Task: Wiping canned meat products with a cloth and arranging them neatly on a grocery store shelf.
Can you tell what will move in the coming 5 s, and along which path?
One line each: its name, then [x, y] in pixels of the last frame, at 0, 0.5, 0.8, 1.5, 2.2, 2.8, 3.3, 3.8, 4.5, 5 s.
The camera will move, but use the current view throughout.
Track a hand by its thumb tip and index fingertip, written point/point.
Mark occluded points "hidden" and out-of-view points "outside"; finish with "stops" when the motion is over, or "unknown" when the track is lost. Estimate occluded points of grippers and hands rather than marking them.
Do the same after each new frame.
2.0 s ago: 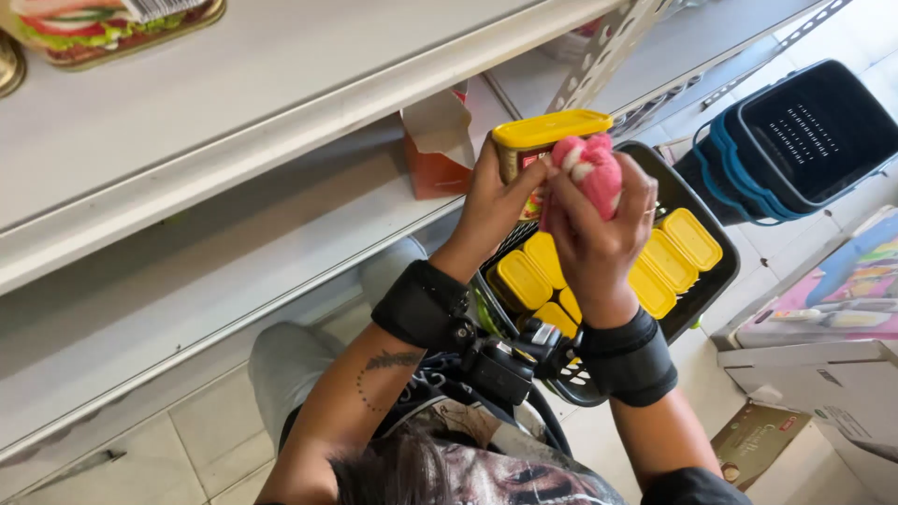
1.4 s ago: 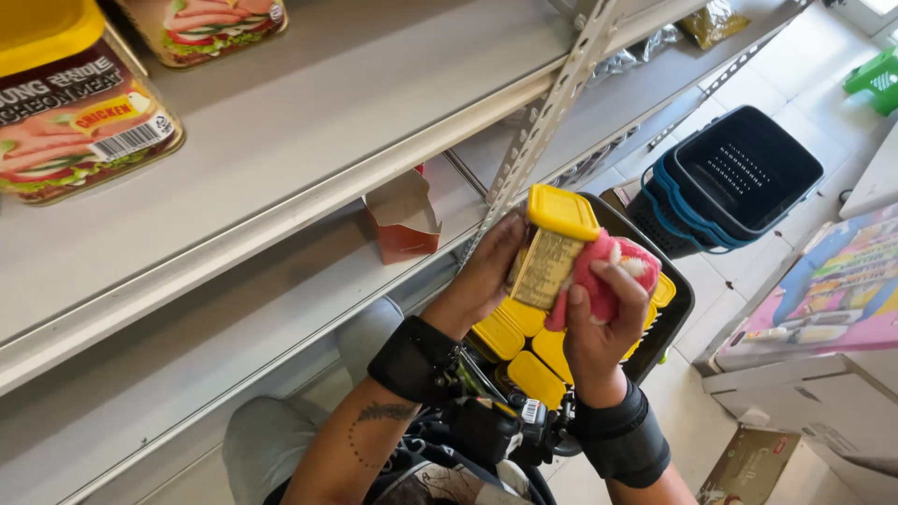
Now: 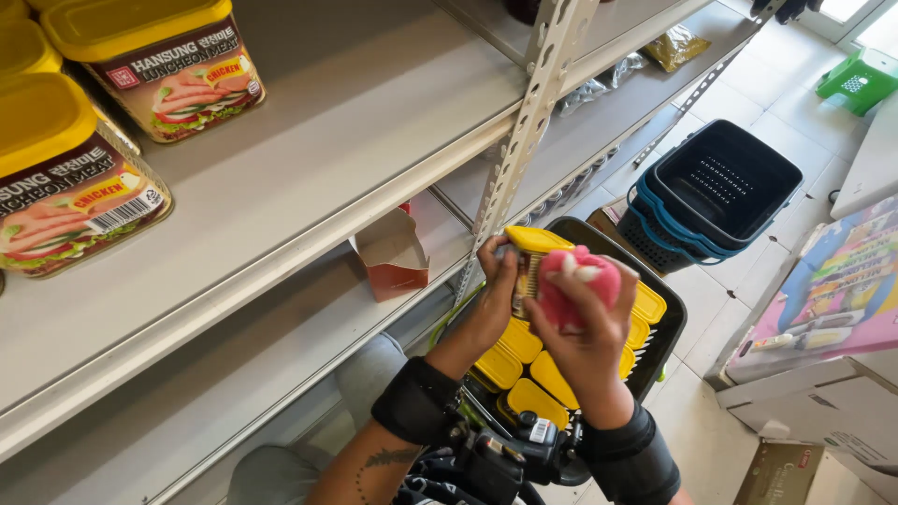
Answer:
yellow-lidded luncheon meat can: [533, 267] [532, 273] [525, 264] [539, 260] [561, 274] [83, 119] [6, 140] [15, 114] [72, 121] [81, 126]
pink and white cloth: [578, 283] [604, 280] [559, 262] [537, 308] [620, 348] hidden hidden hidden hidden hidden
left hand: [507, 257]/[510, 240] [528, 264]/[507, 230] [512, 255]/[508, 236] [512, 262]/[523, 245] [555, 301]/[532, 233] [237, 240]/[136, 94] [48, 265]/outside [100, 274]/[56, 122] [95, 242]/[9, 93] [99, 247]/[26, 109]
right hand: [529, 306]/[557, 276] [577, 285]/[587, 261] [540, 288]/[539, 257] [549, 335]/[523, 316] [640, 286]/[628, 238] [355, 124]/[321, 63] [251, 125]/[195, 71] [245, 122]/[201, 77] [211, 109]/[206, 5] [210, 121]/[221, 60]

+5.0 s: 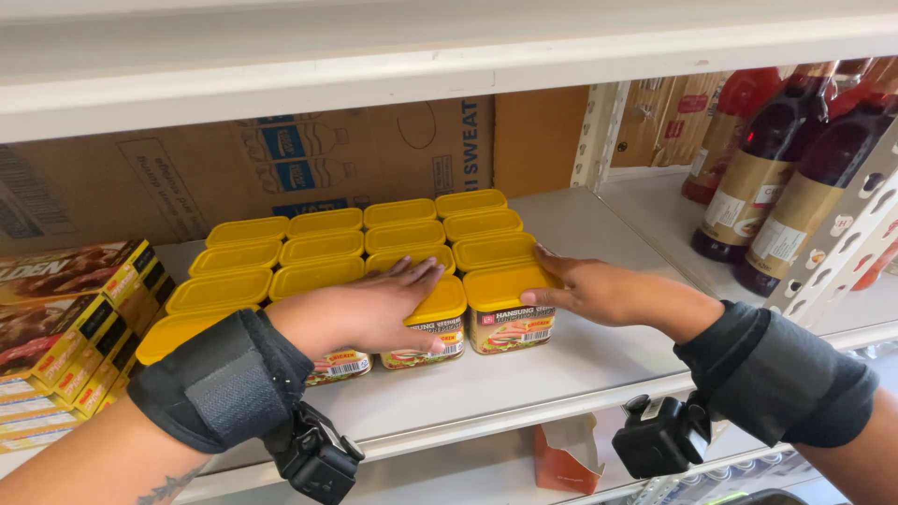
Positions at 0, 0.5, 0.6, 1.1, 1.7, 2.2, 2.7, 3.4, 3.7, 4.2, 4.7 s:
left hand: [440, 351]/[434, 266] [436, 351]/[432, 267] [437, 350]/[433, 266] [440, 352]/[443, 268] [465, 355]/[469, 267] [470, 363]/[504, 291] [468, 365]/[506, 297] [443, 362]/[476, 288] [442, 351]/[474, 289] [614, 454]/[653, 354] outside
right hand: [526, 300]/[535, 263] [523, 299]/[535, 261] [524, 298]/[534, 258] [525, 293]/[537, 251] [518, 210]/[522, 180] [482, 232]/[472, 208] [490, 243]/[476, 220] [518, 294]/[490, 259] [517, 299]/[494, 260] [666, 449]/[626, 360] outside

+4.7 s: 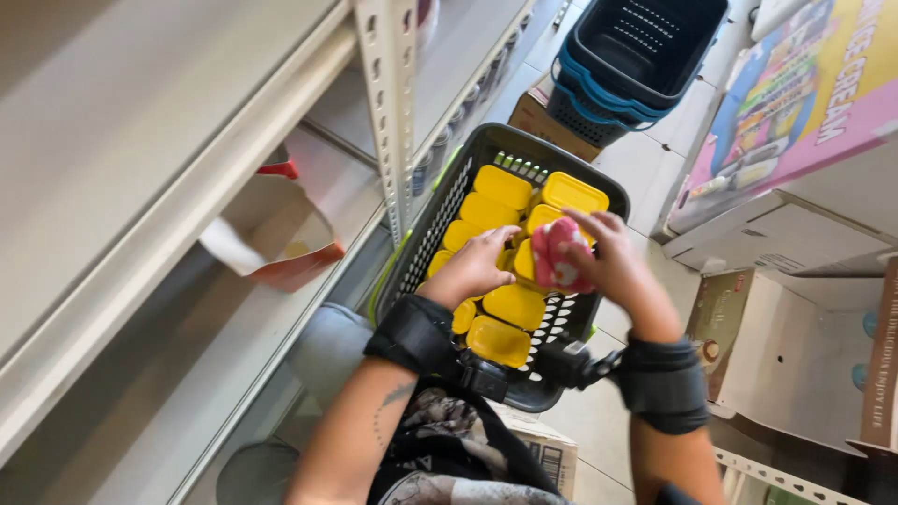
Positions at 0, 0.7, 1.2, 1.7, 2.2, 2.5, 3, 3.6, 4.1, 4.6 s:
pink and white cloth: [561, 257] [553, 241] [339, 265] [299, 288] [348, 253] [436, 244] [434, 244] [486, 256] [476, 251] [534, 245]
yellow-lidded luncheon meat can: [533, 262] [510, 261] [348, 277] [320, 301] [357, 276] [372, 260] [391, 236] [426, 244] [400, 230] [447, 210]
left hand: [516, 279]/[521, 233] [509, 285]/[507, 231] [369, 304]/[330, 252] [342, 311]/[296, 263] [374, 294]/[335, 241] [366, 271]/[357, 237] [383, 237]/[376, 210] [396, 248]/[412, 202] [422, 236]/[356, 197] [455, 230]/[389, 162]
right hand: [567, 250]/[569, 210] [545, 270]/[569, 204] [390, 278]/[356, 212] [343, 316]/[319, 301] [378, 278]/[354, 261] [451, 239]/[461, 209] [424, 257]/[419, 233] [481, 256]/[489, 226] [460, 246]/[463, 231] [501, 235]/[514, 221]

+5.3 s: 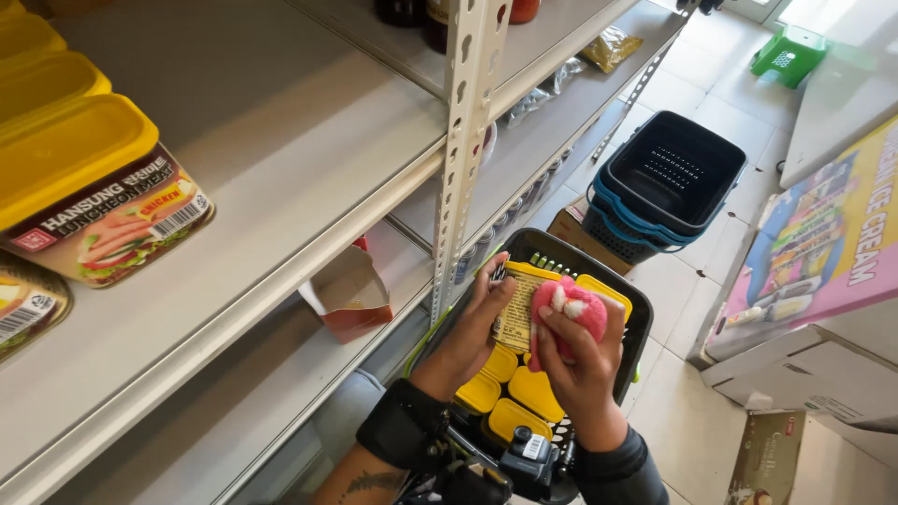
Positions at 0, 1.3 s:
pink and white cloth: [568, 316] [544, 323]
yellow-lidded luncheon meat can: [526, 306] [482, 267]
left hand: [500, 279]/[510, 253] [453, 251]/[500, 254]
right hand: [540, 326]/[548, 306] [535, 366]/[525, 348]

